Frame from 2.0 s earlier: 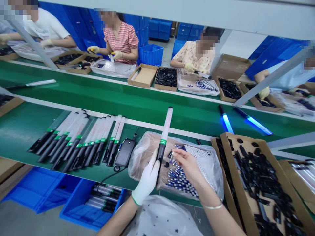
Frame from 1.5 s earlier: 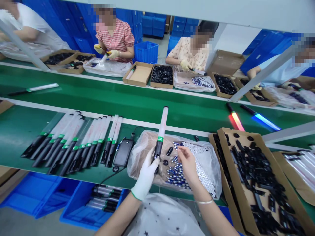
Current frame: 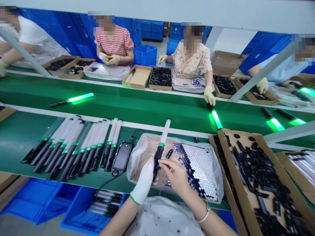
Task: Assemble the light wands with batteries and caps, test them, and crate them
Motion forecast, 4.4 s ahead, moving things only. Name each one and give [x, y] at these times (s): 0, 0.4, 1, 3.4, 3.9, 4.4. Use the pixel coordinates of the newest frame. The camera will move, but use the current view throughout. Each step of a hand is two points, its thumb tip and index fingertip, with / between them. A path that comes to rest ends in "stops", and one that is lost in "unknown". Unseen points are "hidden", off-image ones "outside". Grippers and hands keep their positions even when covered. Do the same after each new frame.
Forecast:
white light wand with black handle: hidden hidden [193, 136] hidden [222, 145] [239, 141]
black battery cover: hidden hidden hidden hidden [274, 160] [239, 170]
right hand: [162, 164]/[158, 162] [179, 164]/[177, 157] [254, 148]/[248, 144] [260, 160]/[258, 156] [283, 165]/[270, 165] [253, 179]/[241, 183]

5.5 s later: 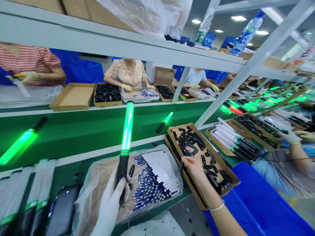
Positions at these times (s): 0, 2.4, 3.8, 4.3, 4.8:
white light wand with black handle: [125, 153] [117, 152] [33, 152] stops
bunch of light wands: [30, 206] [30, 206] [30, 206] outside outside
left hand: [127, 177]/[119, 164] [119, 176]/[119, 162] outside unknown
right hand: [180, 158]/[180, 160] [130, 172]/[125, 159] outside/[13, 225] outside/[33, 200] outside/[3, 204]

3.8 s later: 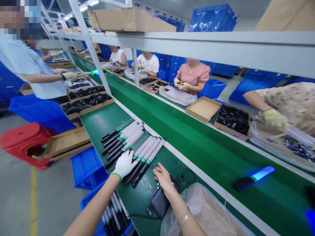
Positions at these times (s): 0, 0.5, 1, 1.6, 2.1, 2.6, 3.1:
bunch of light wands: [142, 160] [148, 159] [155, 159] [168, 155] [204, 151] [242, 143] [244, 135]
right hand: [153, 169]/[156, 163] [151, 155]/[162, 155] [150, 155]/[160, 148] [166, 155]/[169, 148] [256, 174]/[247, 152] [281, 147]/[266, 144] [280, 138]/[270, 129]

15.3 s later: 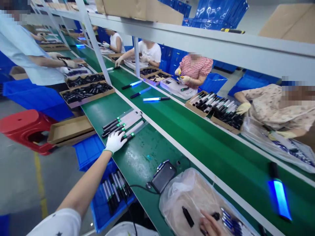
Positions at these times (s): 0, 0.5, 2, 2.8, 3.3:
clear light wand with black handle: hidden [137, 142] [219, 186] [218, 188] [222, 192]
white light wand with black handle: [131, 133] [132, 148] stops
left hand: [126, 139]/[125, 133] [119, 118]/[117, 114] [212, 193]/[211, 199] [200, 203]/[202, 195] [218, 216]/[206, 190]

